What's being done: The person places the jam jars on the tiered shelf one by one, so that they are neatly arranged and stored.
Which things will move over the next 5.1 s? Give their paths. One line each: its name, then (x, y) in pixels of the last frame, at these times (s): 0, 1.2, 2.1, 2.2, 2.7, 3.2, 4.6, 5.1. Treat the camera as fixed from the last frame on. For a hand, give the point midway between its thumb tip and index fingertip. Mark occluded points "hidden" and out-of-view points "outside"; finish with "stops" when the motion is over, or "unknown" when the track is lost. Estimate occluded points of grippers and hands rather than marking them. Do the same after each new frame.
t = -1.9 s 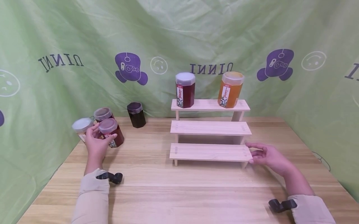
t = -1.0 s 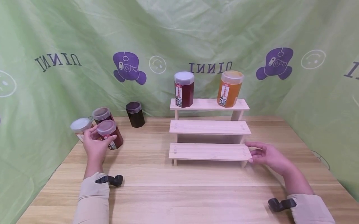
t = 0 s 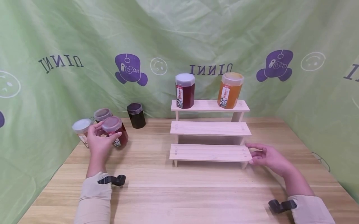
red jam jar with pinkish lid: (116, 132) (126, 128) (138, 126) (140, 126) (146, 128) (152, 129) (176, 139) (185, 140)
left hand: (109, 127) (121, 124) (133, 122) (134, 122) (141, 123) (147, 125) (174, 134) (183, 134)

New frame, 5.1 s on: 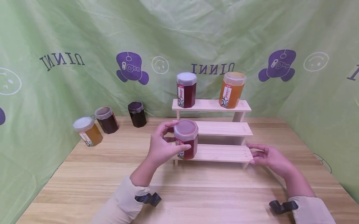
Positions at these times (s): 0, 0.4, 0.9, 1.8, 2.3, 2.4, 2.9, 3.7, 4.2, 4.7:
red jam jar with pinkish lid: (186, 139) (194, 140) (204, 140) (222, 132) (227, 122) (228, 120) (229, 118) (234, 115) stops
left hand: (184, 133) (192, 134) (203, 134) (223, 125) (228, 114) (229, 112) (231, 110) (235, 109) (233, 109) (226, 112)

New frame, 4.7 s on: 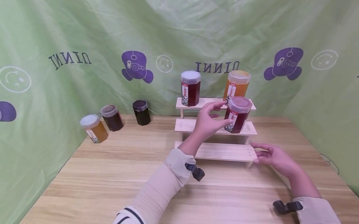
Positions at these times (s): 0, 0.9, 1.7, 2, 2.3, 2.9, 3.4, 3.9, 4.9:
left hand: (230, 111) (215, 119) (199, 125) (190, 124) (180, 122) (165, 119) (152, 116) (144, 114) (139, 109)

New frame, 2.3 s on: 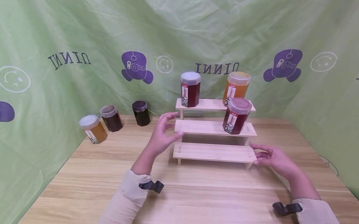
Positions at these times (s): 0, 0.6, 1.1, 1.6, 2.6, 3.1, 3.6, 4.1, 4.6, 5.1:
left hand: (180, 123) (165, 120) (151, 117) (143, 115) (138, 109) (137, 107) (138, 105) (137, 107) (138, 110) (137, 112)

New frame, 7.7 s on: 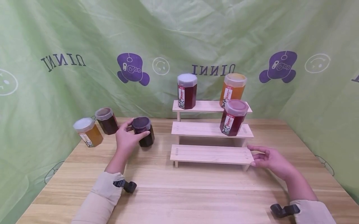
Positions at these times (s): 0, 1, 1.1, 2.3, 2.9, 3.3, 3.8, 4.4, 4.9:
black jam jar with dark lid: (144, 131) (152, 131) (153, 131) (174, 126) (182, 123) (184, 118) stops
left hand: (140, 125) (148, 124) (150, 123) (172, 116) (181, 112) (183, 109) (184, 107) (182, 109) (176, 120)

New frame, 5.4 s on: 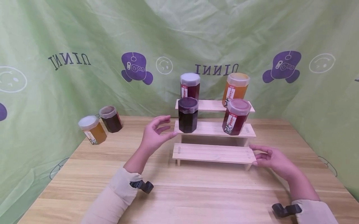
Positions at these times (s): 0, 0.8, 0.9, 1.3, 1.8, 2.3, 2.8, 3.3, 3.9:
left hand: (173, 125) (157, 129) (154, 129) (144, 129) (131, 128) (117, 127) (102, 126) (90, 126) (83, 127)

